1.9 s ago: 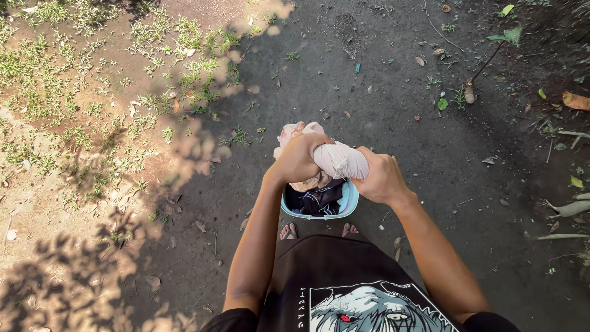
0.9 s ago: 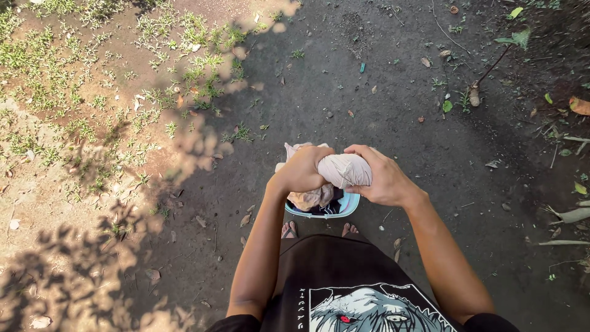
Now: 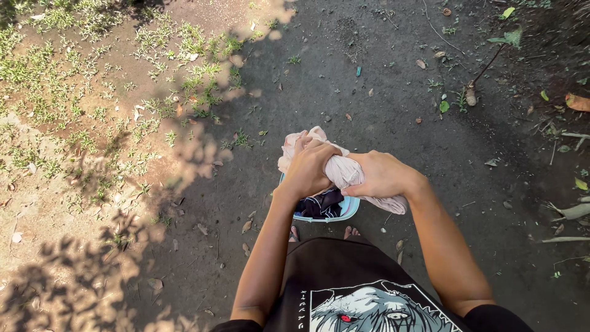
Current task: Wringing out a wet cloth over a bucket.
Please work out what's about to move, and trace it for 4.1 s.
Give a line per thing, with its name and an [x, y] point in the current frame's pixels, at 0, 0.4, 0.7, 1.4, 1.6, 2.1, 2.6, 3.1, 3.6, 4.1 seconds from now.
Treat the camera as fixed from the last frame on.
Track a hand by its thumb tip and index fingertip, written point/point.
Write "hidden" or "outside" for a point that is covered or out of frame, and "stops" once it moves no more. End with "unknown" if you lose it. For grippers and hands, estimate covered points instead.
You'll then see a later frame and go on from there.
pale pink cloth: [341, 170] [346, 174] [353, 181] [354, 179] [344, 169] [333, 169] [338, 173] [344, 180] [349, 188] [348, 179]
left hand: [329, 179]/[339, 158] [346, 185]/[351, 160] [354, 203]/[359, 166] [347, 187]/[345, 164] [342, 172]/[331, 151] [324, 146]/[319, 137] [332, 158]/[331, 146] [337, 195]/[342, 145] [336, 221]/[359, 153] [341, 188]/[341, 149]
right hand: [342, 193]/[347, 171] [358, 193]/[365, 178] [366, 193]/[370, 182] [379, 197]/[378, 185] [376, 198]/[370, 179] [356, 172]/[354, 197] [343, 216]/[337, 192] [357, 200]/[343, 179] [365, 218]/[347, 200] [363, 202]/[365, 195]

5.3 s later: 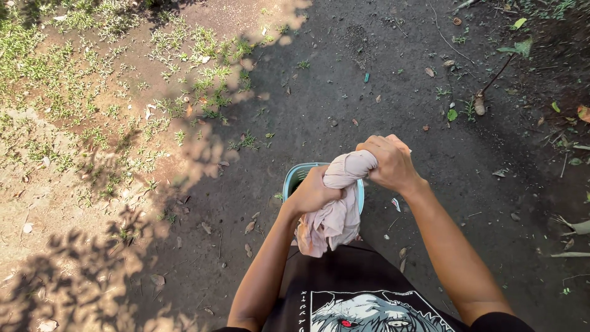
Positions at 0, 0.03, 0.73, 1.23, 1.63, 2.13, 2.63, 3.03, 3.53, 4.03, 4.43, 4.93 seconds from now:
pale pink cloth: [340, 181] [340, 180] [336, 174] [334, 169] [340, 174] [343, 180] [343, 184] [334, 189] [331, 177] [332, 177] [337, 181] [339, 183]
left hand: [344, 193]/[343, 182] [346, 192]/[343, 183] [334, 194]/[333, 179] [324, 166]/[325, 146] [328, 159]/[332, 148] [331, 190]/[341, 157] [333, 205]/[338, 191] [340, 205]/[345, 193] [315, 192]/[321, 178] [312, 178]/[323, 159] [315, 180]/[328, 162] [323, 194]/[332, 170]
right hand: [372, 164]/[357, 153] [372, 163]/[356, 152] [371, 169]/[354, 155] [358, 176]/[364, 189] [347, 213]/[350, 185] [373, 193]/[374, 184] [380, 176]/[372, 165] [368, 168]/[354, 159] [349, 192]/[352, 165] [353, 198]/[344, 180] [348, 213]/[353, 200] [362, 195]/[358, 180]

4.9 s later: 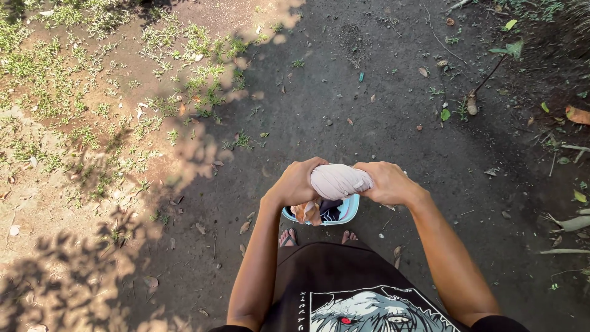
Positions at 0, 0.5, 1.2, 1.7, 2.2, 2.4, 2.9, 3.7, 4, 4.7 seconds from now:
pale pink cloth: [336, 182] [339, 184] [339, 182] [333, 173] [332, 172] [334, 169] [343, 182] [340, 166] [339, 158] [340, 167]
left hand: [320, 193]/[329, 168] [331, 198]/[336, 179] [343, 195]/[343, 183] [313, 182]/[325, 160] [309, 175]/[327, 155] [313, 181]/[327, 157] [343, 196]/[341, 184] [330, 179]/[333, 160] [328, 158]/[328, 136] [333, 177]/[337, 157]
right hand: [359, 193]/[354, 178] [368, 182]/[356, 165] [370, 172]/[359, 162] [346, 192]/[351, 167] [347, 192]/[351, 184] [355, 182]/[355, 172] [369, 163]/[363, 156] [362, 179]/[362, 158] [357, 180]/[346, 164] [364, 172]/[366, 160]

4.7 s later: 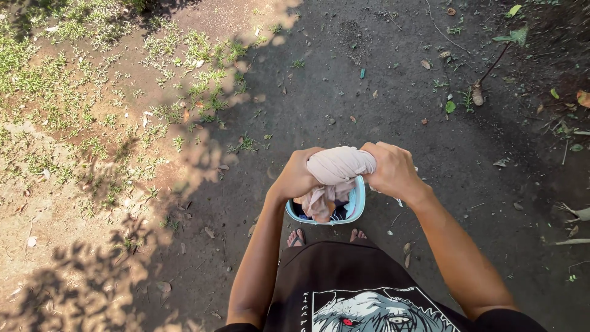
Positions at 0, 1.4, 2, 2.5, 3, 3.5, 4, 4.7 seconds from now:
pale pink cloth: [336, 168] [330, 165] [336, 172] [339, 181] stops
left hand: [329, 178]/[333, 158] [318, 171]/[324, 144] [334, 187]/[337, 171] [349, 191]/[351, 175] [342, 186]/[344, 170] [307, 195]/[310, 180] [343, 195]/[345, 176] [345, 201]/[346, 179]
right hand: [361, 173]/[363, 161] [353, 182]/[358, 173] [368, 167]/[361, 154] [357, 151]/[352, 146] [351, 148]/[351, 150] [349, 143]/[352, 148] [350, 142]/[352, 148] [356, 166]/[354, 161]

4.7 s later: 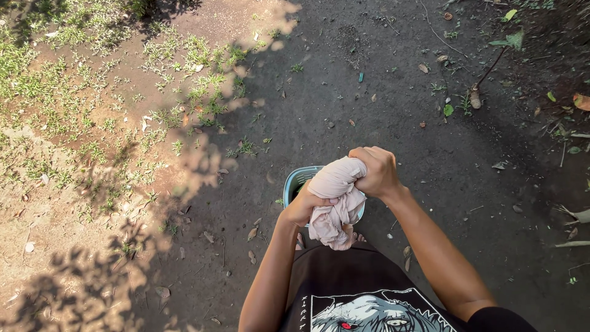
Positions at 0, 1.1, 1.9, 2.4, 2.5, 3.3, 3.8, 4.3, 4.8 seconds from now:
pale pink cloth: [337, 187] [331, 182] [327, 172] [330, 165] [331, 166] [307, 154] [325, 160] [319, 165] [324, 164]
left hand: [344, 203]/[345, 181] [325, 200]/[326, 172] [312, 178]/[298, 151] [326, 186]/[336, 177] [332, 187]/[342, 172] [330, 175]/[314, 155] [329, 173]/[317, 152] [299, 172]/[295, 154] [307, 173]/[302, 150]
right hand: [355, 168]/[353, 163] [356, 180]/[349, 164] [344, 185]/[339, 157] [339, 178]/[340, 149] [335, 181]/[336, 152] [333, 191]/[327, 168] [347, 158]/[347, 141] [369, 159]/[346, 154] [349, 181]/[337, 160]

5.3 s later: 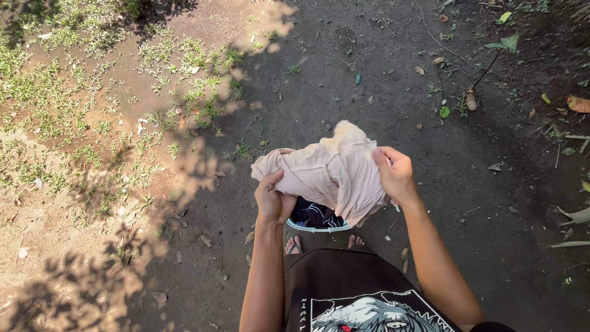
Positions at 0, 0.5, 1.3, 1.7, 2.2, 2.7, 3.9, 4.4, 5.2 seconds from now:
pale pink cloth: [329, 173] [318, 184] [362, 176] [349, 175] [320, 160] [320, 160] [344, 166] [360, 149] [360, 156]
left hand: [281, 167]/[287, 149] [241, 174]/[250, 143] [310, 205]/[309, 206] [331, 198]/[332, 191] [305, 150]/[311, 143] [314, 166]/[294, 133] [336, 174]/[336, 152] [365, 205]/[366, 156] [356, 195]/[354, 174]
right hand: [378, 150]/[370, 155] [379, 164]/[399, 149] [387, 145]/[409, 136] [354, 166]/[359, 153] [344, 192]/[326, 174] [330, 198]/[323, 166] [351, 152]/[355, 161] [371, 136]/[374, 135] [376, 121]/[395, 89]

